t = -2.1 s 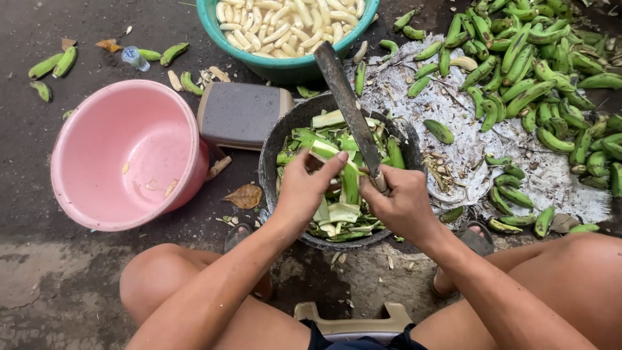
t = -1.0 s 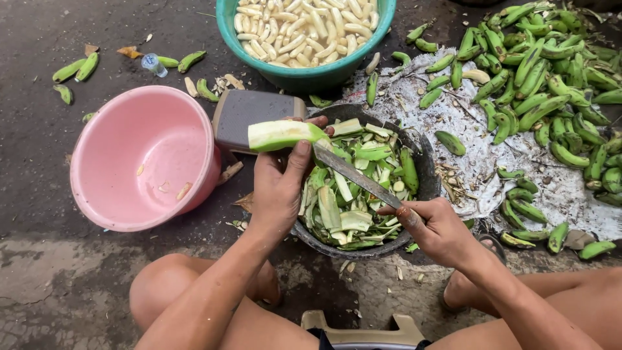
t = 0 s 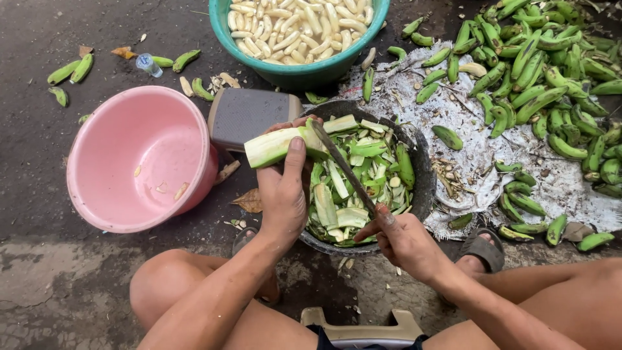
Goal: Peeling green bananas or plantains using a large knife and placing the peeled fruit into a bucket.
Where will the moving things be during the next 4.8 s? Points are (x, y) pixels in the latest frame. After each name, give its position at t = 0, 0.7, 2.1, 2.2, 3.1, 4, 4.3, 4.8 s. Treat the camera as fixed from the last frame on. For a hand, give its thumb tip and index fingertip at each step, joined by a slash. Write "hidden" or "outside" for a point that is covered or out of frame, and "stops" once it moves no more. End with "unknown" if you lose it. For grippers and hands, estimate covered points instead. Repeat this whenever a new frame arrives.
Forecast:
large cleaver knife: (346, 169) (368, 157) (363, 167) (354, 172) (360, 155) (326, 235) (308, 243) (313, 237)
partly peeled banana: (285, 145) (301, 143) (296, 140) (294, 137) (307, 141) (320, 173) (327, 179) (333, 185)
left hand: (296, 141)/(290, 127) (299, 143)/(310, 125) (282, 130)/(302, 119) (281, 129)/(301, 117) (280, 125)/(315, 117) (289, 141)/(327, 155) (300, 144)/(334, 171) (310, 146)/(337, 174)
right hand: (381, 206)/(354, 238) (404, 188)/(372, 222) (399, 203)/(378, 217) (390, 210)/(369, 224) (398, 193)/(361, 237) (374, 248)/(383, 244) (360, 256)/(388, 249) (359, 249)/(389, 241)

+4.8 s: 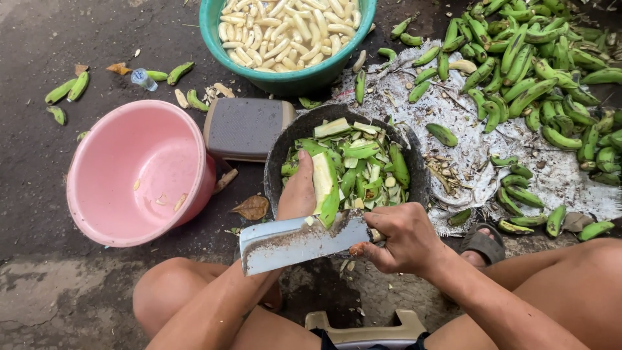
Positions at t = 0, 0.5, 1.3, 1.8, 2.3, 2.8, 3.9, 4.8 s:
large cleaver knife: (307, 241) (331, 171) (378, 219) (303, 239) (307, 225) (312, 208) (325, 166) (309, 228)
partly peeled banana: (326, 188) (328, 218) (314, 187) (318, 179) (323, 181) (319, 198) (333, 218) (333, 197)
left hand: (300, 151)/(329, 177) (320, 177)/(339, 197) (291, 148)/(330, 146) (298, 144)/(335, 147) (301, 154)/(334, 153) (296, 163)/(333, 168) (313, 165)/(344, 193) (318, 157)/(351, 187)
right hand: (352, 250)/(383, 241) (371, 198)/(394, 209) (381, 233)/(373, 242) (364, 252)/(391, 259) (363, 242)/(384, 231) (365, 225)/(390, 206) (372, 196)/(400, 208) (363, 240)/(383, 236)

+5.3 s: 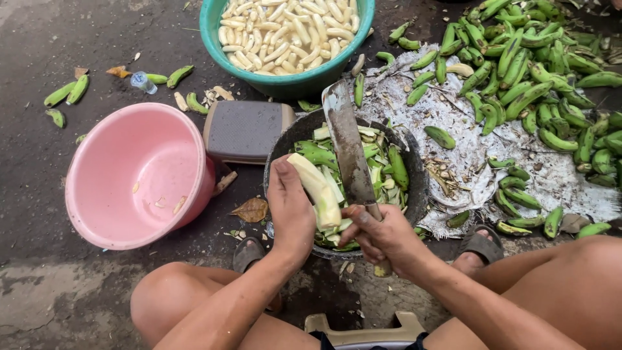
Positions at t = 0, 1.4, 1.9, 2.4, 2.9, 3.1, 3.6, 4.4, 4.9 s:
large cleaver knife: (349, 148) (360, 149) (356, 153) (354, 153) (354, 158) (353, 160) (351, 169) (333, 205) (324, 246)
partly peeled banana: (317, 190) (335, 210) (335, 211) (339, 213) (338, 216) (338, 218) (338, 227) (338, 193) (329, 186)
left hand: (275, 165)/(304, 164) (335, 183)/(352, 174) (332, 185)/(349, 172) (334, 189)/(356, 177) (335, 191)/(360, 182) (336, 193)/(361, 186) (350, 203)/(356, 205) (329, 173)/(348, 167) (323, 166)/(336, 156)
right hand: (349, 206)/(337, 218) (415, 174)/(408, 242) (407, 180)/(393, 250) (407, 180)/(394, 248) (409, 178)/(398, 250) (402, 179)/(407, 251) (402, 191)/(392, 260) (387, 226)/(397, 236) (386, 254)/(384, 275)

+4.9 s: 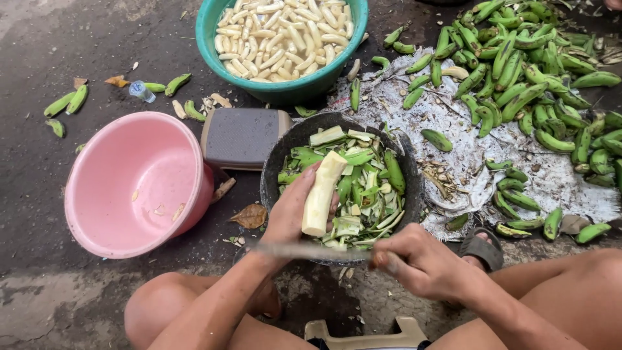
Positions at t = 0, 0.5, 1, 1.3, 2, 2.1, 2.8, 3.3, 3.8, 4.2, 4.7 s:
large cleaver knife: (316, 253) (423, 113) (450, 98) (463, 91) (462, 91) (419, 120) (325, 203) (356, 161) (333, 225) (336, 181) (345, 204)
partly peeled banana: (322, 192) (351, 202) hidden hidden hidden hidden hidden hidden hidden hidden hidden
green banana: (395, 172) (395, 172) (395, 172) (395, 172) (371, 170) (347, 184) (338, 222) (307, 186) (343, 208) (341, 234) (251, 188)
left hand: (314, 173)/(328, 162) (339, 190)/(357, 218) (356, 199)/(357, 190) (384, 187)/(386, 179) (369, 156)/(376, 155) (371, 194)/(355, 172) (349, 239)/(345, 234) (310, 178)/(303, 186) (354, 232)/(347, 227) (359, 255)/(356, 226) (298, 185)/(293, 155)
right hand: (377, 260)/(377, 281) (449, 168)/(407, 208) (435, 163)/(415, 175) (441, 154)/(420, 164) (424, 177)/(416, 166) (408, 197)/(405, 184) (371, 222)/(388, 245) (386, 196)/(374, 232) (375, 239)/(401, 251) (378, 203)/(390, 232) (381, 239)/(367, 272)

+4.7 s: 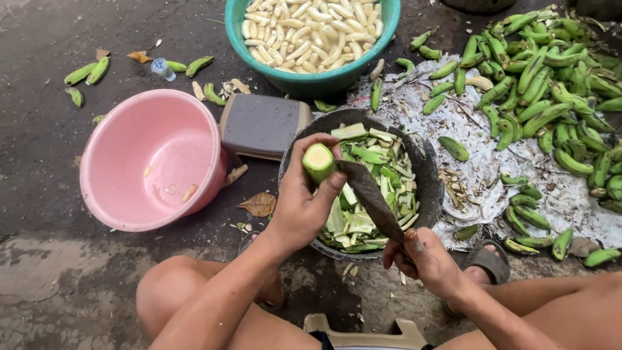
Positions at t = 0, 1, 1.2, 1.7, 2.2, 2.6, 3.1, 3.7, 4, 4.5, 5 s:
large cleaver knife: (372, 199) (361, 194) (362, 194) (364, 193) (384, 179) (372, 198) (360, 196) (362, 186) (371, 188) (378, 174) (375, 185)
green banana: (320, 165) (320, 167) (322, 168) (325, 166) (334, 163) (328, 164) (326, 175) (327, 160) (331, 156) (337, 165) (332, 161)
left hand: (342, 172)/(337, 142) (319, 165)/(326, 149) (316, 160)/(327, 150) (322, 164)/(331, 146) (323, 149)/(333, 138) (347, 172)/(346, 147) (345, 178)/(343, 159) (324, 152)/(331, 138) (335, 153)/(345, 139) (333, 158)/(346, 131) (336, 151)/(341, 141)
right hand: (409, 237)/(386, 268) (394, 223)/(395, 268) (401, 213)/(400, 252) (402, 227)/(376, 269) (420, 222)/(388, 258) (409, 234)/(389, 264) (396, 236)/(390, 267) (397, 219)/(384, 265) (409, 215)/(411, 249) (417, 199)/(408, 248) (412, 227)/(396, 264)

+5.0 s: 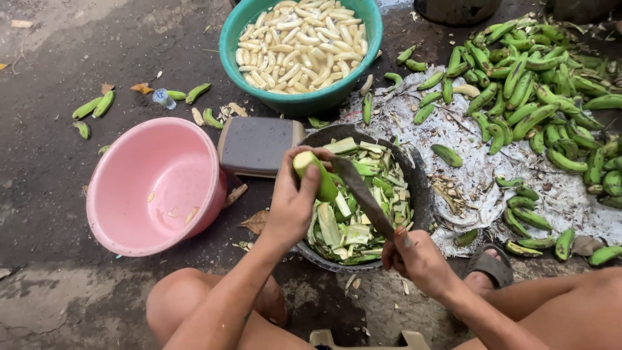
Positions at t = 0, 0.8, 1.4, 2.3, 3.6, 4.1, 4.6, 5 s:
large cleaver knife: (363, 196) (358, 198) (360, 195) (370, 179) (372, 201) (363, 211) (361, 213) (355, 193)
green banana: (316, 176) (318, 185) (329, 183) (327, 177) (326, 174) (321, 176) (318, 186) (317, 175)
left hand: (317, 166)/(324, 157) (322, 184)/(330, 168) (305, 171)/(319, 157) (325, 159)/(323, 141) (332, 173)/(339, 146) (333, 180)/(330, 160) (331, 186)/(327, 167) (314, 172)/(327, 157)
right hand: (400, 235)/(389, 272) (398, 219)/(406, 259) (397, 214)/(390, 263) (401, 207)/(392, 259) (403, 239)/(377, 270) (390, 250)/(374, 281) (390, 250)/(378, 280) (396, 208)/(402, 258)

